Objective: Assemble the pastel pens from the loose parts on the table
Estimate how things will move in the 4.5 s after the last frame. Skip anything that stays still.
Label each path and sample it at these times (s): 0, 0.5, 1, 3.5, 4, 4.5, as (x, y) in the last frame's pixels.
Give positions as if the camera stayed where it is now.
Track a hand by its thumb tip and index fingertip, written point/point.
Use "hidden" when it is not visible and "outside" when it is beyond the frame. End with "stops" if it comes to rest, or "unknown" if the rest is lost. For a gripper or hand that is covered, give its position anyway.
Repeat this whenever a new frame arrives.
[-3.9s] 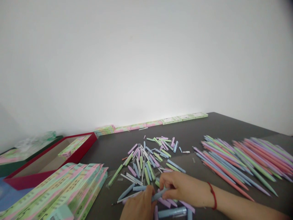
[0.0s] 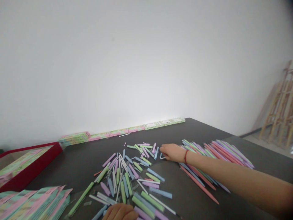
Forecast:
small blue pen plunger: (163, 158) (154, 160) (132, 208) (132, 194) (145, 165) (140, 180)
right hand: (163, 158)/(161, 154) (150, 161)/(147, 157) (129, 214)/(135, 209) (132, 209)/(133, 209) (144, 173)/(148, 175) (140, 189)/(140, 191)

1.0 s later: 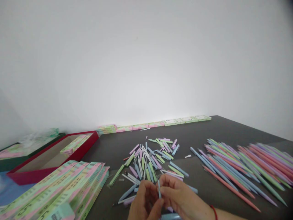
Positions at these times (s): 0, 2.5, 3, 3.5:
small blue pen plunger: (159, 189) (158, 178) (170, 156) (168, 168)
left hand: (161, 198)/(158, 196) (156, 188)/(157, 182) unknown
right hand: (159, 193)/(162, 191) (160, 190)/(161, 191) (169, 163)/(173, 165) (168, 174)/(168, 177)

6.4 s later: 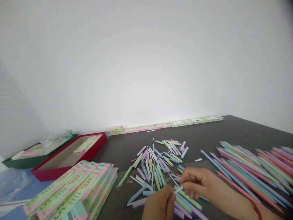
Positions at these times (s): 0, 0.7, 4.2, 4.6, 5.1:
light blue pen tip section: hidden hidden (158, 154) (171, 150) (170, 155)
left hand: (172, 195)/(174, 205) (169, 202)/(172, 203) unknown
right hand: (183, 182)/(183, 184) (112, 180)/(113, 174) (159, 158)/(163, 159) (171, 150)/(173, 152) (171, 152)/(170, 155)

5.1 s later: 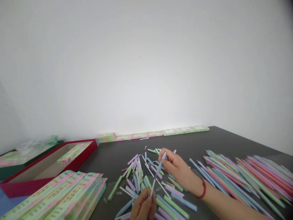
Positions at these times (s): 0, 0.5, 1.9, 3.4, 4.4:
light blue pen barrel: hidden (148, 199) (157, 212) (156, 210) (159, 212)
light blue pen tip section: (161, 163) (155, 185) (168, 209) (166, 205) (167, 205)
right hand: (162, 161)/(161, 163) (157, 186)/(154, 187) (170, 204)/(177, 212) (170, 208)/(174, 209) (169, 207)/(171, 204)

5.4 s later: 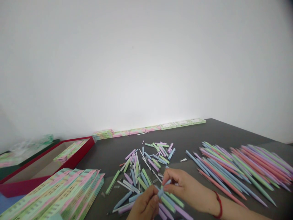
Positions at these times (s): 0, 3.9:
light blue pen barrel: (157, 197) (193, 158)
left hand: (158, 195)/(159, 205) (140, 186)/(146, 185)
right hand: (166, 188)/(166, 187) (155, 164)/(159, 167)

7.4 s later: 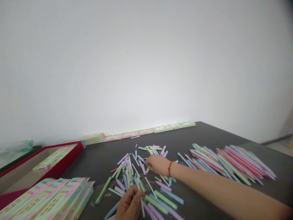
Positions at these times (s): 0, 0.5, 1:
left hand: (142, 191)/(142, 199) (143, 191)/(143, 200) (146, 195)/(146, 205)
right hand: (150, 167)/(149, 168) (152, 169)/(150, 170) (144, 164)/(145, 167)

